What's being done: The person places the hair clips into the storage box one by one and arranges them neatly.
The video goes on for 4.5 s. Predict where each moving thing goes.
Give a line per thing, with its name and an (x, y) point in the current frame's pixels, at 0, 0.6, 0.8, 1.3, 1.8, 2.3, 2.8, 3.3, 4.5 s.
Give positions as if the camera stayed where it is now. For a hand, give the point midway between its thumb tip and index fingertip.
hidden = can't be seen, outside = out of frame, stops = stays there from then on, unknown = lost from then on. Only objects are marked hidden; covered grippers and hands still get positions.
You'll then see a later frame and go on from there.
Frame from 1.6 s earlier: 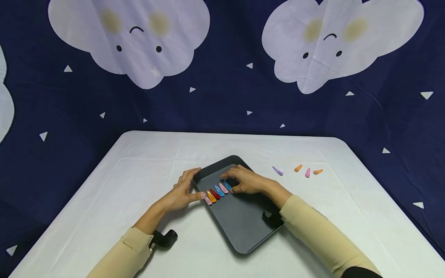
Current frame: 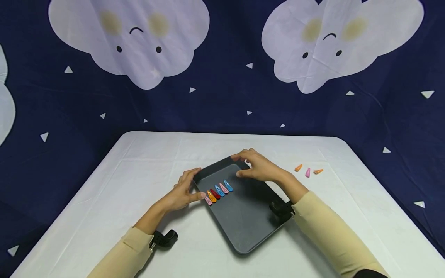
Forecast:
right hand: (235, 167) (257, 155) (265, 154) (279, 157) (285, 161) (287, 166) (283, 168) (279, 169) (277, 164)

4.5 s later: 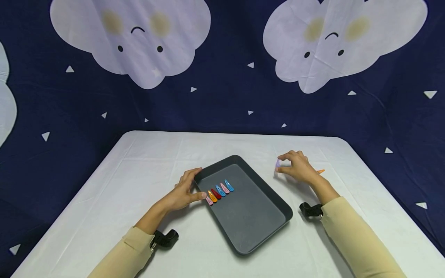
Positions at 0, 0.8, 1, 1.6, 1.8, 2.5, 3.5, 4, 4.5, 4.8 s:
purple hair clip: (277, 165) (266, 156) (261, 156) (247, 161) (242, 165) (234, 176) (233, 181) stops
right hand: (278, 164) (266, 157) (261, 157) (247, 162) (242, 166) (233, 176) (232, 183) stops

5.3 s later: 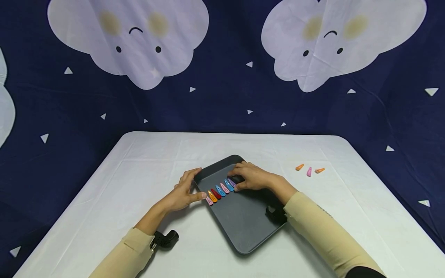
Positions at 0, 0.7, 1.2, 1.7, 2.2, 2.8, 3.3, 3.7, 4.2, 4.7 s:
right hand: (231, 183) (240, 168) (262, 159) (285, 160) (300, 162) (309, 168) (310, 171) (310, 171) (310, 172) (304, 165)

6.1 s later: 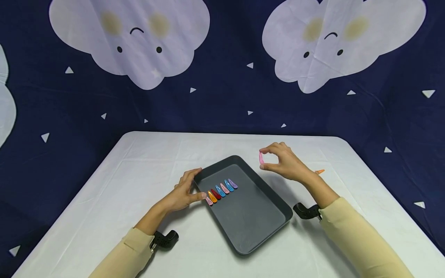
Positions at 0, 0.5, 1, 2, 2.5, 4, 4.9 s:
pink hair clip: (261, 159) (250, 162) (244, 168) (238, 178) (237, 179) stops
right hand: (261, 161) (250, 163) (244, 169) (237, 178) (236, 180) (235, 183) (237, 172)

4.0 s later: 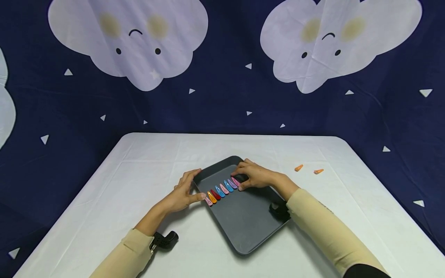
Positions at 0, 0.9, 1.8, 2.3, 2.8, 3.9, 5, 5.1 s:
right hand: (235, 183) (236, 172) (258, 153) (279, 150) (294, 156) (300, 167) stops

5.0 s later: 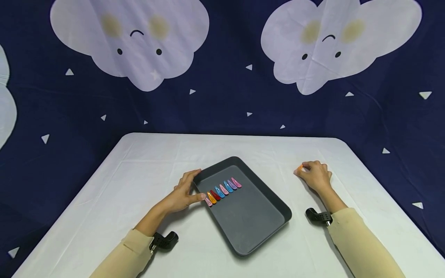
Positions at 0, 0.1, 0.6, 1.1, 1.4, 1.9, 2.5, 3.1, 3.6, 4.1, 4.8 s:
orange hair clip: (299, 168) (298, 168) (290, 161) (274, 155) (262, 156) (248, 161) (242, 171) (240, 178) stops
right hand: (301, 168) (300, 166) (290, 159) (274, 155) (262, 157) (247, 162) (242, 171) (238, 178) stops

